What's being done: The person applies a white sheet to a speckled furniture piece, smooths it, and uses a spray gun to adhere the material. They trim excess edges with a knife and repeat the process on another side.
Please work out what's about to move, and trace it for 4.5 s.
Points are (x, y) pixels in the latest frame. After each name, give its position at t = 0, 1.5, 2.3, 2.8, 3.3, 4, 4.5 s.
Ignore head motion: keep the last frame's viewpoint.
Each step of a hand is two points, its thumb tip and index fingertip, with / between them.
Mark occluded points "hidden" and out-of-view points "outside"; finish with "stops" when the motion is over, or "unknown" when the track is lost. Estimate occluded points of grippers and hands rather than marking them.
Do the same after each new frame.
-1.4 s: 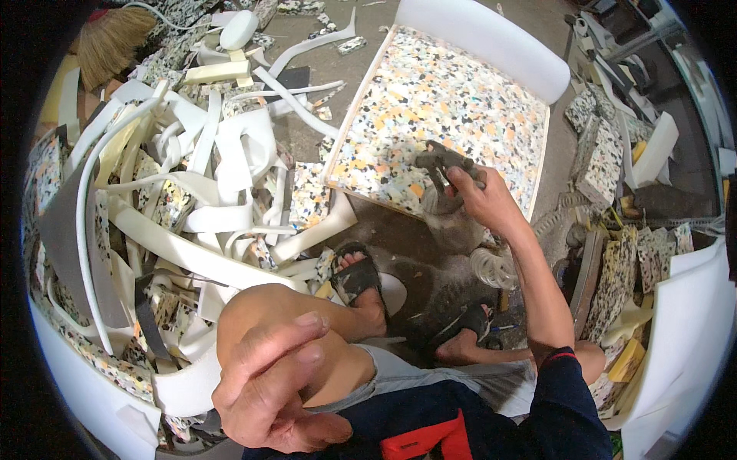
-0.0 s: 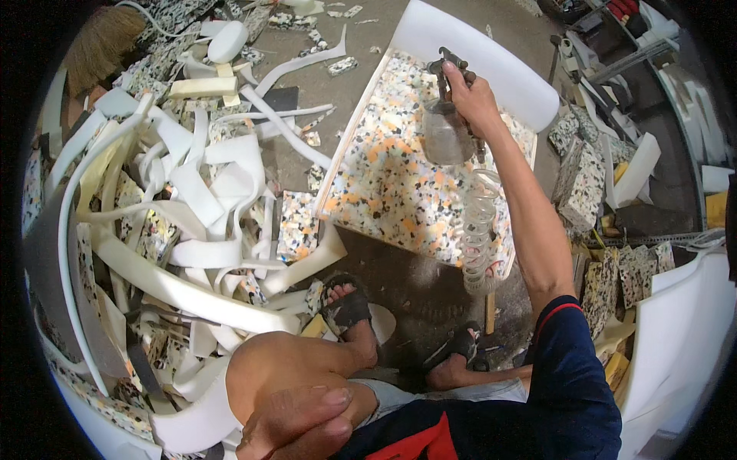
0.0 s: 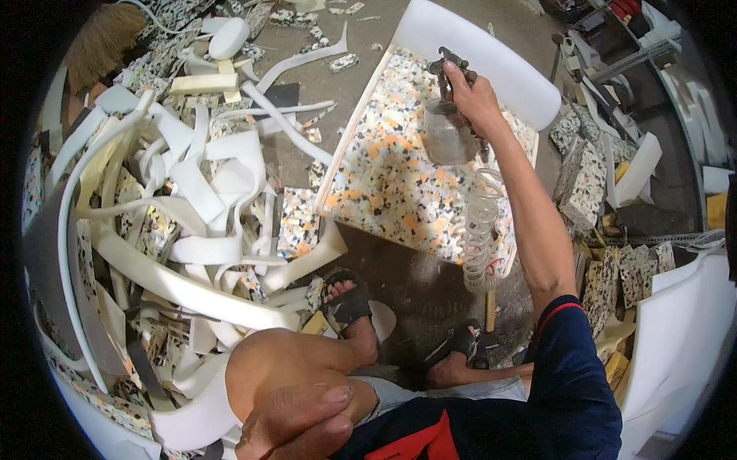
metal spray gun with canister and coiled hose: (448, 112) (389, 293) (436, 330) (432, 298) (436, 273) (459, 219) (480, 213)
left hand: outside/(324, 414) (320, 420)/(275, 323) outside/(277, 375) outside/(266, 383) outside/(288, 378) (346, 459)/(309, 378) outside/(313, 379)
right hand: (446, 64)/(453, 86) (406, 291)/(396, 297) (452, 330)/(441, 330) (448, 305)/(435, 306) (460, 274)/(444, 277) (494, 207)/(466, 228) (513, 197)/(487, 217)

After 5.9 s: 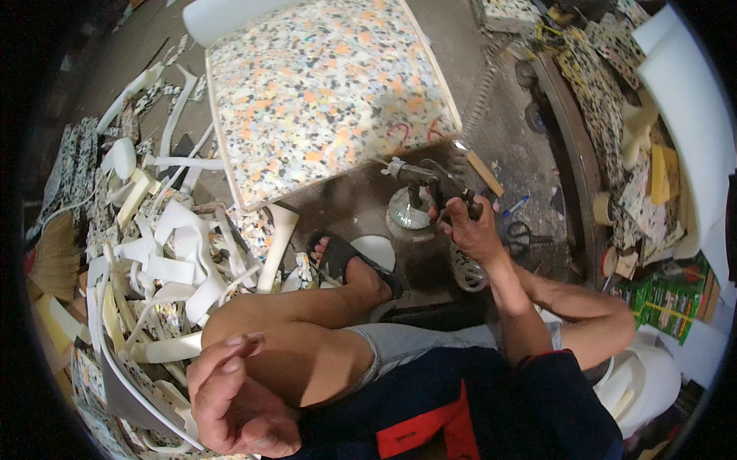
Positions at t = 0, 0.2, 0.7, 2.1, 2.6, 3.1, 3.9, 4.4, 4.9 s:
metal spray gun with canister and coiled hose: (417, 200) (448, 217) (464, 219) (542, 139) (608, 152) (542, 130) (539, 137) stops
white foam sheet: (230, 14) (230, 14) (230, 14) (230, 14) (230, 14) (230, 14) (230, 14) outside outside
left hand: (248, 443)/(224, 358) (223, 439)/(195, 355) (230, 413)/(201, 340) (460, 299)/(453, 272) (247, 370)/(222, 349) (187, 326)/(181, 313) (142, 67)/(160, 72) (178, 16)/(182, 26) unknown
right hand: (448, 194)/(435, 210) (464, 217)/(457, 221) (470, 209)/(470, 213) (546, 125)/(538, 130) (624, 146)/(618, 138) (549, 141)/(549, 136) (522, 99)/(525, 114) outside unknown

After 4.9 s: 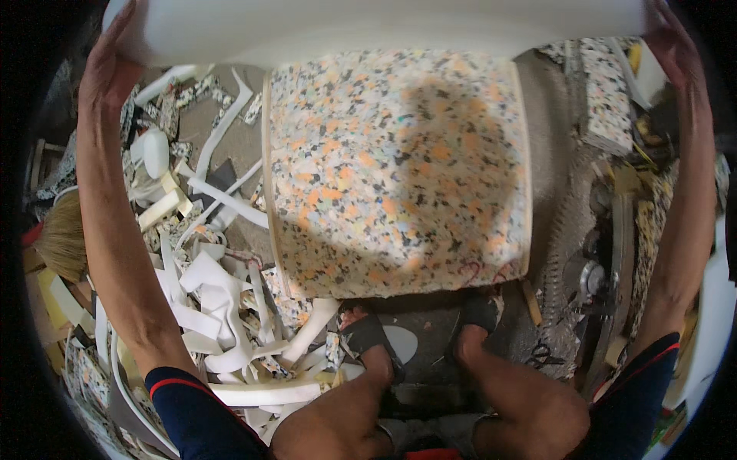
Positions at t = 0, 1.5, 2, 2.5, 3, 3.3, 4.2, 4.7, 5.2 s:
white foam sheet: (386, 23) (422, 262) (441, 207) (463, 245) (451, 263) (444, 240) (433, 217) (455, 215) (454, 221)
left hand: (124, 10)/(138, 3) (254, 359)/(250, 338) (386, 449)/outside (345, 438)/(395, 423) (370, 417)/(395, 399) (376, 411)/(386, 392) (399, 410)/(402, 375) (492, 52)/(475, 38) (502, 80)/(501, 59)

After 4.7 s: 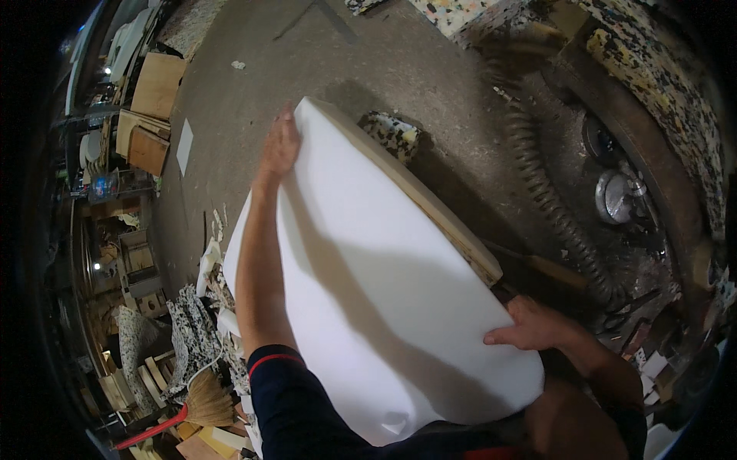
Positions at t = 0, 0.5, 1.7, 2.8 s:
white foam sheet: (368, 287) (378, 288) (392, 286) (406, 300)
left hand: (289, 114)/(284, 105) (320, 122)/(309, 98) (370, 173)/(357, 136) (429, 237)/(423, 198)
right hand: (483, 340)/(489, 335) (487, 338)/(499, 338) (486, 326)/(501, 323) (484, 306)/(496, 304)

